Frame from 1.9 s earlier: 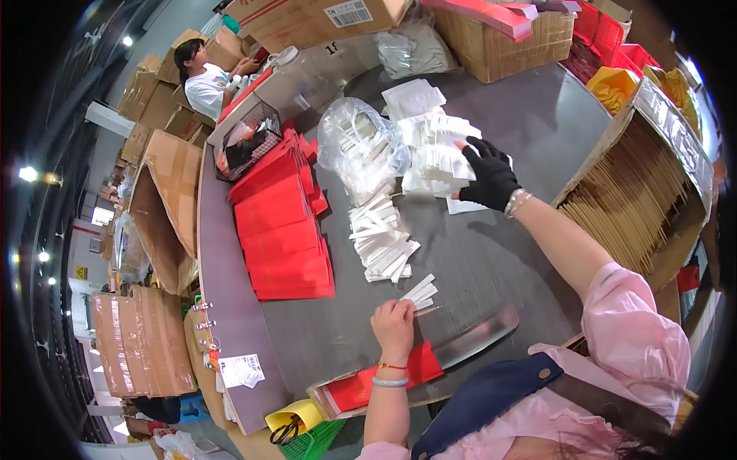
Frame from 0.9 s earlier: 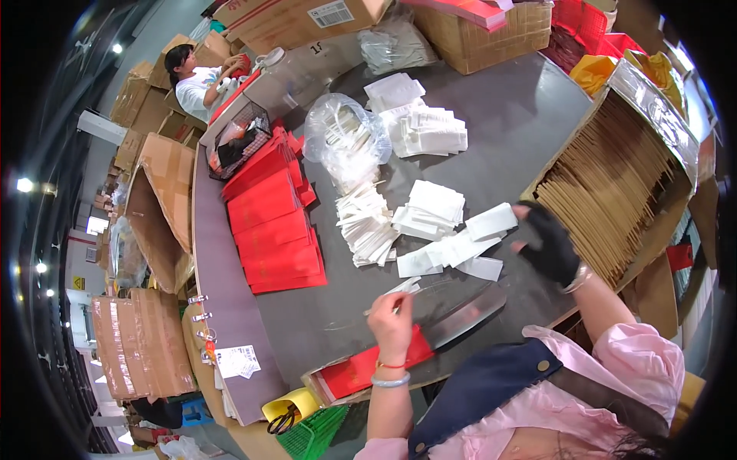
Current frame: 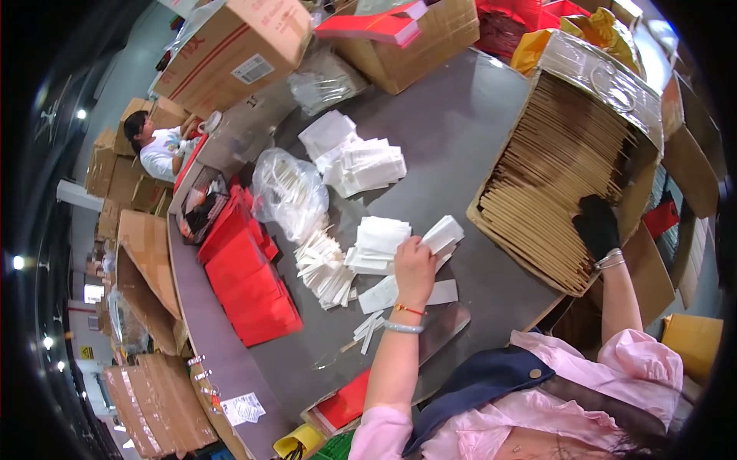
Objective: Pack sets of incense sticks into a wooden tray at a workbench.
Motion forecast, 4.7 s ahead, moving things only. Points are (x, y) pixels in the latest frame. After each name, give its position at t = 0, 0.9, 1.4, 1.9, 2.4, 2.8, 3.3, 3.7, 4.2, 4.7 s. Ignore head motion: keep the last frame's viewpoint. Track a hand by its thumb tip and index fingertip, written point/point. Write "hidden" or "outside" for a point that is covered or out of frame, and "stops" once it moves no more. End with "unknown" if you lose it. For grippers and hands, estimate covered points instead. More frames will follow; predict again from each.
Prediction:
metal scoop guide: (444, 328) (444, 328) (444, 328) (444, 328) (444, 328) (436, 330) (440, 332) (442, 335) (433, 345) (435, 337)
red paper sleeve: (348, 401) (348, 401) (348, 401) (355, 396) (364, 389) (336, 395) (273, 356) stops
pair of wooden sticks: hidden hidden (584, 149) (432, 329) (438, 333) hidden hidden hidden hidden hidden
flat white packet: hidden (426, 286) (426, 291) (437, 335) (434, 333) hidden hidden hidden hidden hidden
left hand: (433, 255)/(428, 253) (423, 310)/(409, 300) (423, 320)/(411, 319) (416, 370)/(396, 351) (432, 360)/(410, 335) (393, 370)/(394, 360) (411, 359)/(367, 352) (412, 361)/(366, 352) (414, 360)/(371, 350) (406, 356)/(368, 345)
right hand: (579, 212)/(583, 199) (578, 215)/(578, 204) (593, 200)/(591, 192) (479, 306)/(468, 301) (449, 330)/(443, 321) (456, 342)/(444, 313) (455, 343)/(441, 315) (456, 349)/(440, 321) (446, 363)/(430, 337) (430, 365)/(413, 341)

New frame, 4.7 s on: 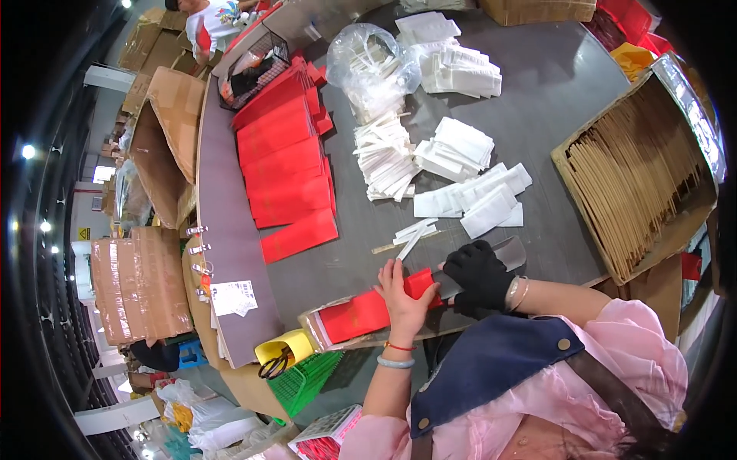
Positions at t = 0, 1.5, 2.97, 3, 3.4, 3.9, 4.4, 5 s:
metal scoop guide: (472, 271) (489, 260) (489, 260) (489, 260) (496, 246) (483, 265) stops
red paper sleeve: (366, 312) (363, 316) (384, 308) (384, 307) (354, 289) (296, 243) stops
red paper sleeve: hidden hidden hidden hidden (412, 302) (360, 315) (431, 289) (431, 289)
left hand: (434, 284)/(396, 260) (442, 289)/(431, 276) (459, 295)/(449, 261) (460, 292)/(450, 259) (409, 279)/(415, 266) (433, 289)/(389, 269) (409, 242)/(402, 237) (410, 240)/(406, 239)
right hand: (458, 301)/(449, 268) (638, 208)/(641, 193) (499, 262)/(498, 249) (484, 275)/(483, 259) (510, 269)/(513, 232) (497, 282)/(493, 247) (565, 219)/(570, 197) (631, 204)/(633, 197)

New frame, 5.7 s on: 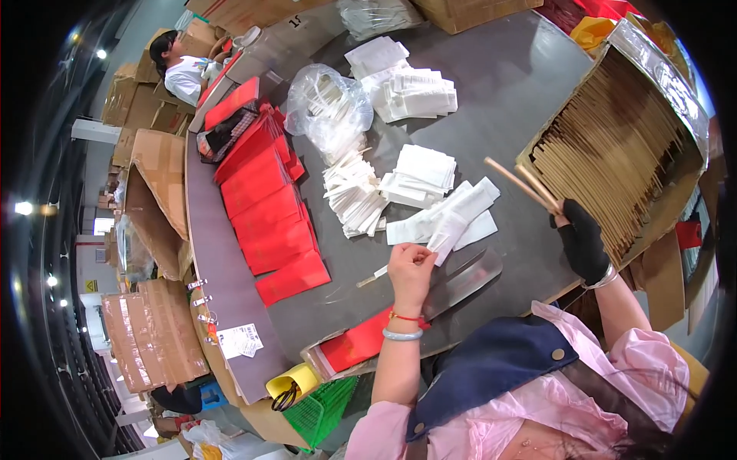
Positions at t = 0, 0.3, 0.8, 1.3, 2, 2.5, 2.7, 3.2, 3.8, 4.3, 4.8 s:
metal scoop guide: (464, 282) (464, 282) (464, 282) (458, 284) (470, 276) (450, 294) (465, 284) (465, 284) (465, 284) (454, 282) (464, 269)
red paper sleeve: (363, 339) (363, 339) (355, 340) (371, 332) (294, 286) (294, 286) (294, 286) (294, 286) (294, 286) (294, 286) hidden
red paper sleeve: hidden hidden hidden hidden (323, 338) (344, 334) (344, 334) (344, 334) (355, 340) (368, 332) (293, 285)
pair of wooden sticks: (527, 187) (491, 231) (459, 285) hidden hidden hidden hidden hidden hidden hidden hidden
flat white packet: (446, 236) (456, 277) (450, 293) hidden hidden hidden hidden hidden hidden hidden hidden
flat white packet: hidden hidden hidden hidden hidden hidden hidden (450, 241) (452, 292) hidden hidden
left hand: (434, 254)/(427, 253) (436, 290)/(432, 289) (442, 316)/(424, 292) (443, 308)/(444, 284) (427, 306)/(382, 292) (401, 278)/(382, 265) (393, 267)/(386, 267) (438, 262)/(429, 261) (443, 319)/(422, 290) (442, 307)/(441, 277) (412, 306)/(375, 287)
right hand: (559, 217)/(558, 209) (540, 233)/(534, 225) (490, 272)/(485, 265) (463, 302)/(453, 272) (487, 291)/(478, 255) (470, 286)/(462, 254) (588, 190)/(593, 174) (626, 182)/(628, 173) (485, 279)/(478, 273) (458, 299)/(451, 272) (488, 281)/(483, 246)

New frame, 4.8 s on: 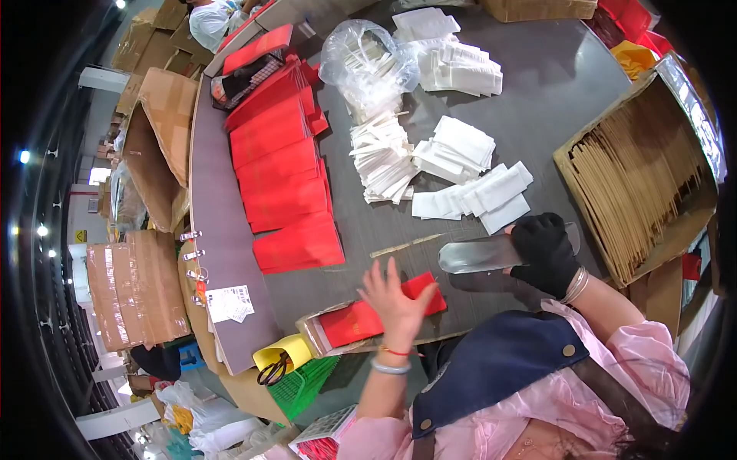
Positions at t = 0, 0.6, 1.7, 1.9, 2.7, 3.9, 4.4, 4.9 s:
metal scoop guide: (492, 253) (458, 278) (485, 270) (485, 270) (485, 270) (485, 270) (485, 270) (475, 269)
red paper sleeve: (362, 319) (362, 319) (362, 319) (362, 319) (362, 319) (362, 319) (372, 314) (384, 309)
pair of wooden sticks: hidden hidden hidden hidden hidden (568, 211) (478, 270) hidden
left hand: (425, 285)/(389, 260) (430, 254)/(401, 228) (405, 259)/(401, 254) (405, 260)/(400, 252) (400, 250)/(397, 249) (454, 290)/(448, 277) (450, 304)/(436, 270) (456, 294)/(463, 272)
right hand: (510, 270)/(512, 233) (465, 294)/(456, 259) (562, 225)/(564, 197) (582, 215)/(587, 190) (642, 209)/(646, 196) (546, 240)/(541, 236) (516, 261)/(509, 254) (479, 291)/(468, 255)

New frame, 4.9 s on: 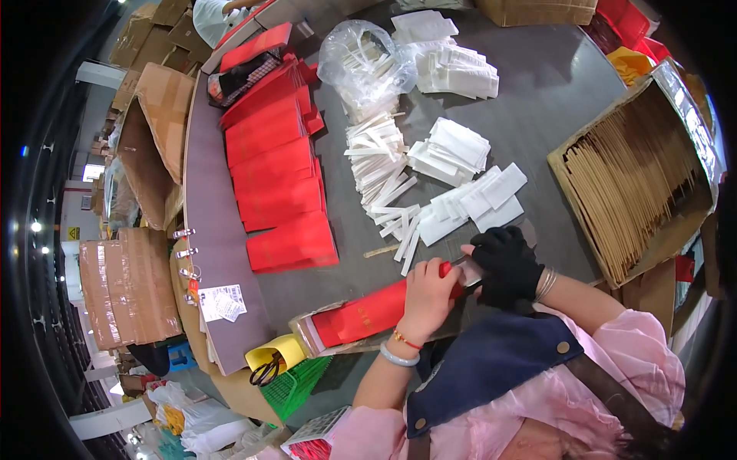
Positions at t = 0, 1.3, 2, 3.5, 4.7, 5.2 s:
metal scoop guide: (470, 270) (481, 266) (481, 266) (487, 252) (482, 270) (482, 270)
red paper sleeve: (378, 310) (292, 257) (292, 257) hidden hidden hidden
flat white packet: hidden hidden hidden hidden (474, 193) (466, 263)
left hand: (451, 295)/(457, 273) (402, 258)/(400, 258) (490, 223)/(483, 214) (414, 282)/(379, 257) (465, 211)/(458, 206) (453, 278)/(447, 270)
right hand: (473, 292)/(463, 256) (584, 210)/(591, 191) (643, 207)/(646, 197) (504, 271)/(506, 233) (631, 213)/(634, 203) (627, 208)/(629, 198)

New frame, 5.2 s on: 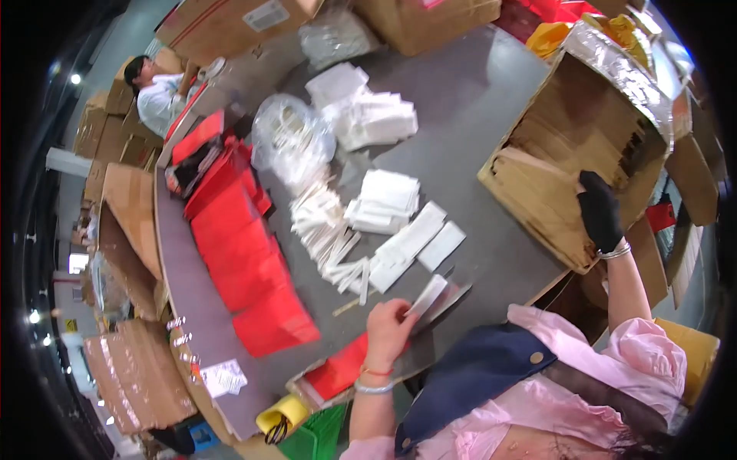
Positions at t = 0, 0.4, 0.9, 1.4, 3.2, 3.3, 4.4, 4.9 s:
metal scoop guide: (449, 299) (449, 299) (433, 298) (444, 282) (452, 287) (452, 287) (435, 297) (445, 286)
red paper sleeve: (342, 369) (348, 363) (358, 355) (275, 325) (275, 325) (275, 325) (275, 325) hidden
red paper sleeve: hidden hidden hidden (341, 366) (341, 366) (341, 366) (362, 353) (283, 341)
pair of wooden sticks: (541, 164) (434, 303) hidden hidden hidden hidden hidden hidden
flat white packet: hidden hidden hidden hidden (437, 282) (438, 298) hidden hidden
left hand: (420, 312)/(412, 307) (423, 334)/(400, 310) (425, 324)/(421, 295) (387, 326)/(349, 312) (424, 292)/(414, 285) (424, 318)/(414, 302) (422, 326)/(424, 304) (400, 324)/(357, 312)
right hand: (576, 193)/(576, 182) (460, 288)/(453, 284) (443, 312)/(429, 286) (466, 293)/(458, 261) (585, 185)/(585, 173) (600, 176)/(601, 161) (452, 310)/(434, 280) (464, 297)/(454, 266)

